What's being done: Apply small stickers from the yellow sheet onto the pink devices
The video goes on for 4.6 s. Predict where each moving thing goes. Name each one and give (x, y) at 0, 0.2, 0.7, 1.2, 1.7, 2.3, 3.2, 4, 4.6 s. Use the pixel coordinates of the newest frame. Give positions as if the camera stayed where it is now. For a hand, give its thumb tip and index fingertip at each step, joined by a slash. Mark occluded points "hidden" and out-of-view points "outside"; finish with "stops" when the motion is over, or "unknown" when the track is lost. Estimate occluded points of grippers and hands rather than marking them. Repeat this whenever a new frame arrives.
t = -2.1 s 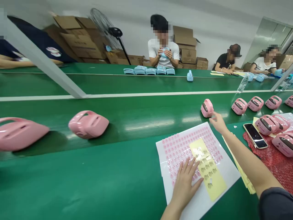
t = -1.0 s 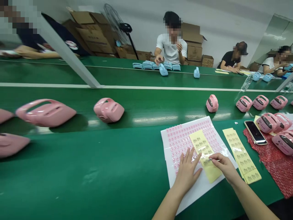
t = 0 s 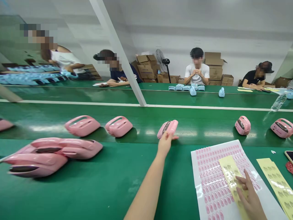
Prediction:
pink device with handle: (179, 137) (195, 143) (237, 208) (242, 217) (243, 206) (240, 201) (239, 200) stops
right hand: (239, 186)/(242, 170) (232, 174)/(239, 157) (241, 186)/(240, 159) (239, 178)/(240, 163) (237, 191)/(237, 193) (235, 189)/(235, 191) (235, 189)/(234, 191) (237, 193)/(234, 188) (239, 191)/(235, 192)

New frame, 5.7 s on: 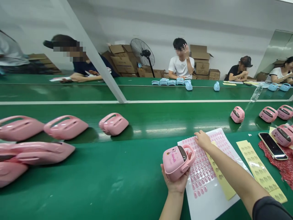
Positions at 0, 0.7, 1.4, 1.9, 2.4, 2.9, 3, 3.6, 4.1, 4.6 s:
pink device with handle: (178, 162) (176, 161) (177, 162) (178, 162) (195, 162) (206, 167) stops
left hand: (165, 162)/(180, 150) (162, 164)/(176, 152) (167, 165)/(182, 154) (166, 165)/(176, 154) (203, 172)/(188, 151) (207, 181)/(198, 155) stops
right hand: (196, 137)/(194, 134) (192, 145)/(192, 147) (188, 156)/(188, 162) (196, 139)/(194, 134) (199, 138)/(199, 139) (205, 160)/(205, 162) (205, 160)/(205, 163) (206, 158)/(205, 161) (205, 160)/(205, 163) (205, 162)/(203, 159)

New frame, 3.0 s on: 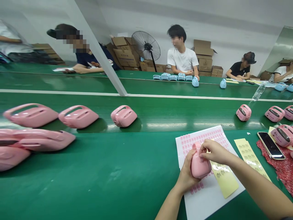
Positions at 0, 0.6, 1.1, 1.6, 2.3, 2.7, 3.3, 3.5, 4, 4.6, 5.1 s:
pink device with handle: (200, 163) (201, 162) (201, 162) (201, 162) (203, 164) (207, 165) (226, 114) (234, 115) stops
right hand: (202, 156)/(201, 159) (203, 154)/(201, 157) (202, 156)/(201, 159) (201, 158)/(200, 156) (204, 152)/(202, 146) (205, 147)/(209, 151) (226, 115)/(227, 113) (228, 128)/(227, 123) (228, 165)/(223, 164) (227, 160)/(225, 163) (230, 169)/(229, 173)

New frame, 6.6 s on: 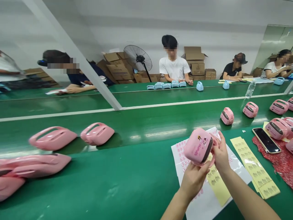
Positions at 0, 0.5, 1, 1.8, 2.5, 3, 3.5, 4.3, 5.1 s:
pink device with handle: (201, 147) (207, 177) (206, 170) (207, 170) (206, 170) (205, 169) (202, 169) (188, 176) (165, 170)
left hand: (206, 173)/(208, 167) (189, 168)/(204, 158) (200, 161)/(197, 154) (200, 163)/(195, 157) (200, 163)/(194, 157) (199, 163)/(195, 157) (195, 163)/(194, 159) (185, 167)/(192, 160) (154, 174)/(168, 159)
right hand: (210, 143)/(218, 131) (210, 153)/(215, 137) (211, 159)/(212, 159) (207, 164)/(210, 166) (208, 162)/(210, 165) (208, 164)/(208, 166) (220, 158)/(218, 157) (209, 158)/(205, 151) (179, 159)/(180, 161)

